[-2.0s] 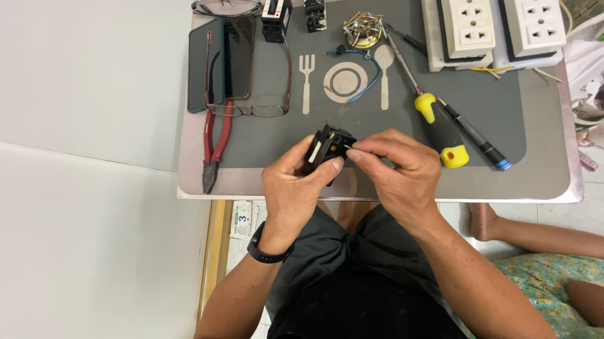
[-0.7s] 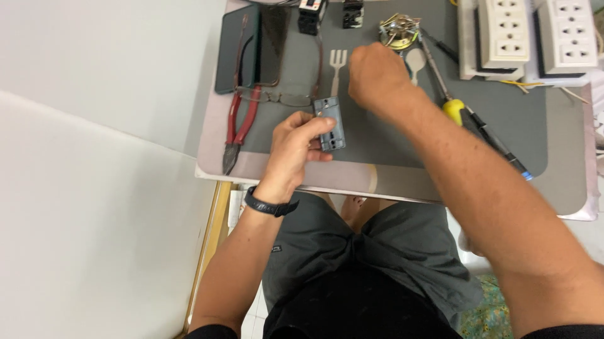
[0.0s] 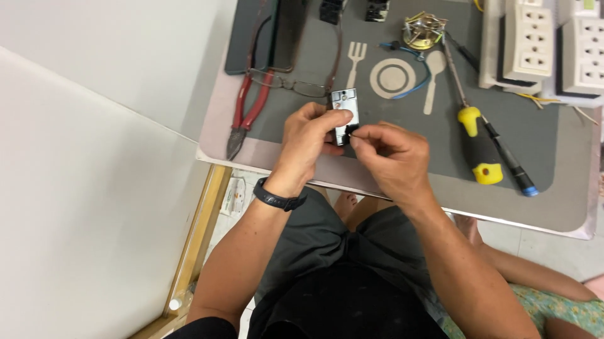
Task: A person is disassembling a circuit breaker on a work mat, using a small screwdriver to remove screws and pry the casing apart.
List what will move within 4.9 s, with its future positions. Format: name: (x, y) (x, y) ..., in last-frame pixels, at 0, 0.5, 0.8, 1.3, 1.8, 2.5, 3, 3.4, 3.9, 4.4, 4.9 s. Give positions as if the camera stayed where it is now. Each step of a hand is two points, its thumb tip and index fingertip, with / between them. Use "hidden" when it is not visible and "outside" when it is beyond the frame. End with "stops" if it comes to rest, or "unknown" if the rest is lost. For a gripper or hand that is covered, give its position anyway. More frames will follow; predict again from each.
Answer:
black circuit breaker: (344, 116) (346, 115) (360, 109) (373, 111) (375, 112) (376, 115) (375, 114) (377, 114) (376, 115) (381, 120) (370, 120)
large yellow and black screwdriver: (469, 119) (469, 119) (469, 119) (497, 109) (524, 195) (508, 182) (511, 177) (500, 192) (512, 129) (461, 118) (461, 118)
small black screwdriver with blue cap: (509, 155) (509, 155) (509, 155) (509, 155) (509, 155) (509, 155) (509, 155) (509, 155) (510, 157) (511, 159) (449, 169)
left hand: (349, 114)/(337, 119) (352, 114)/(341, 115) (365, 108)/(355, 110) (375, 115)/(374, 98) (381, 116)/(378, 95) (382, 118)/(379, 98) (381, 121)/(377, 96) (383, 120)/(381, 100) (381, 121)/(378, 96) (391, 131)/(381, 92) (381, 131)/(366, 96)
right hand: (351, 140)/(352, 138) (360, 141)/(371, 136) (452, 152)/(466, 140) (494, 152)/(530, 130) (579, 259)/outside (555, 239)/outside (571, 247)/outside (542, 251)/outside (502, 186)/(523, 171) (507, 171)/(530, 160) (451, 190)/(464, 180)

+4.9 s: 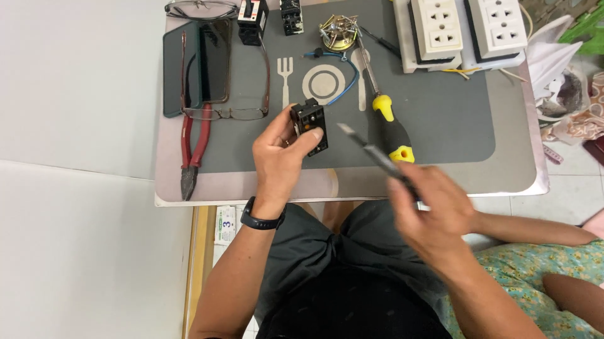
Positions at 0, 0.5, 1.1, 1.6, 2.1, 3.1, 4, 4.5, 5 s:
small black screwdriver with blue cap: (380, 158) (355, 155) (357, 156) (358, 156) (362, 158) (372, 161) (369, 163) (358, 157) (362, 150)
right hand: (396, 176)/(403, 165) (365, 168)/(369, 151) (365, 168)/(370, 153) (367, 168)/(373, 153) (365, 164)/(375, 154) (363, 164)/(374, 153) (354, 170)/(370, 156) (360, 153)/(368, 185) (353, 154)/(366, 147)

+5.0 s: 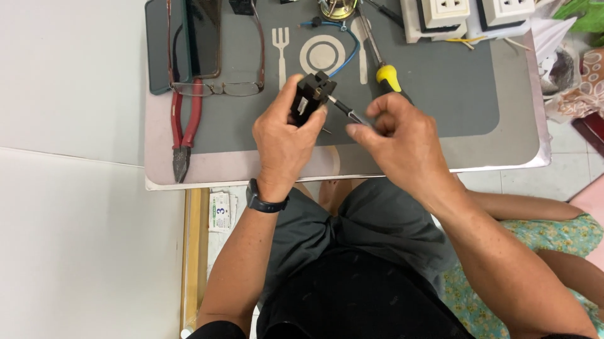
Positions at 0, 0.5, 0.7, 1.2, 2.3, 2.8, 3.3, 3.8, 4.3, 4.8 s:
black circuit breaker: (311, 97) (297, 90) (296, 91) (295, 85) (295, 85) (299, 86) (300, 86) (300, 85) (303, 87) (305, 88)
small black screwdriver with blue cap: (363, 123) (356, 124) (330, 138) (347, 117) (352, 111) (354, 125) (354, 124) (345, 121) (355, 131) (349, 124)
left hand: (326, 107)/(302, 72) (308, 97)/(287, 66) (305, 97)/(286, 69) (296, 86)/(286, 73) (300, 84)/(290, 75) (306, 85)/(291, 73) (308, 87)/(292, 73) (313, 92)/(285, 67) (316, 90)/(286, 65) (322, 98)/(290, 68)
right hand: (353, 129)/(366, 121) (348, 135)/(351, 127) (333, 140)/(334, 136) (326, 130)/(329, 127) (347, 122)/(349, 100) (357, 127)/(356, 118) (357, 125)/(353, 115) (353, 125)/(370, 127) (349, 137)/(360, 125) (351, 127)/(368, 132)

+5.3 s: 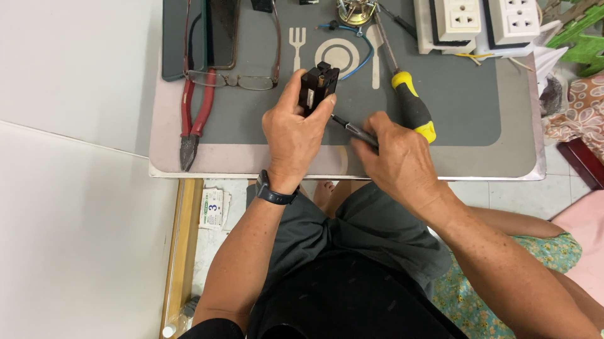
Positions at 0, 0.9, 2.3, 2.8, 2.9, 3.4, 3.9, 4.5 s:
small black screwdriver with blue cap: (366, 137) (362, 134) (358, 134) (375, 113) (371, 111) (364, 101) (370, 113) (366, 115)
left hand: (334, 98)/(304, 69) (333, 99)/(306, 69) (334, 97)/(305, 67) (325, 99)/(305, 73) (325, 100)/(306, 74) (331, 103)/(311, 76) (335, 102)/(308, 71) (331, 113)/(309, 76)
right hand: (354, 142)/(367, 132) (352, 140)/(366, 128) (348, 137)/(360, 133) (371, 114)/(375, 109) (369, 111)/(371, 103) (373, 102)/(372, 98) (360, 120)/(373, 111) (361, 113)/(377, 125)

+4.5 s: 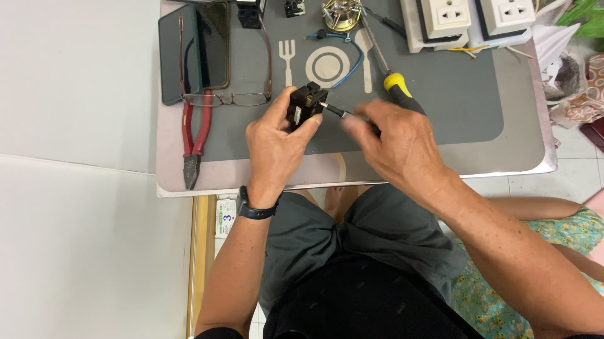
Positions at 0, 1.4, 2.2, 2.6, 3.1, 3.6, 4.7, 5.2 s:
black circuit breaker: (306, 105) (309, 111) (310, 115) (292, 103) (299, 106) (303, 102) (297, 126) (301, 126)
small black screwdriver with blue cap: (354, 119) (354, 148) (350, 137) (362, 142) (350, 142) (336, 138) (348, 144) (346, 143)
left hand: (320, 119)/(294, 86) (318, 124)/(296, 92) (318, 122)/(298, 93) (297, 109)/(283, 91) (304, 114)/(281, 84) (316, 113)/(289, 85) (307, 141)/(286, 105) (312, 129)/(298, 97)
right hand: (349, 117)/(366, 127) (335, 153)/(352, 151) (352, 138)/(356, 155) (354, 142)/(358, 129) (347, 147)/(348, 135) (341, 145)/(354, 150) (344, 148)/(347, 137) (343, 144)/(345, 137)

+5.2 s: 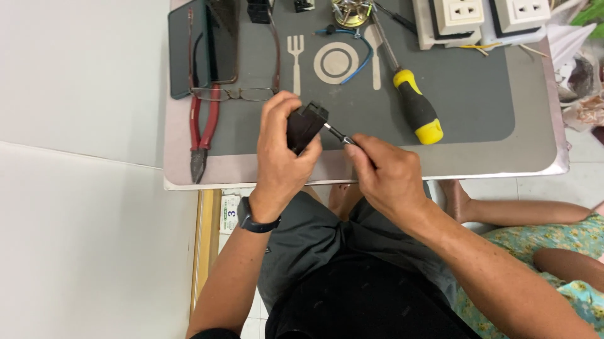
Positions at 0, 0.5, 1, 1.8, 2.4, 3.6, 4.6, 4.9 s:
black circuit breaker: (306, 127) (306, 133) (303, 133) (305, 140) (323, 152) (363, 153) (347, 149) (358, 147)
small black screwdriver with blue cap: (351, 144) (340, 157) (335, 159) (331, 164) (355, 230) (407, 156) (400, 177) (398, 188)
left hand: (316, 130)/(303, 98) (328, 127)/(319, 107) (327, 123)/(315, 109) (331, 132)/(318, 123) (339, 182)/(307, 163) (355, 182)/(364, 125) (356, 173)/(352, 121) (361, 174)/(355, 118)
right hand: (347, 146)/(350, 139) (345, 159)/(348, 145) (337, 159)/(337, 171) (332, 171)/(332, 196) (351, 238)/(347, 216) (369, 172)/(383, 132) (361, 173)/(365, 148) (366, 168)/(375, 142)

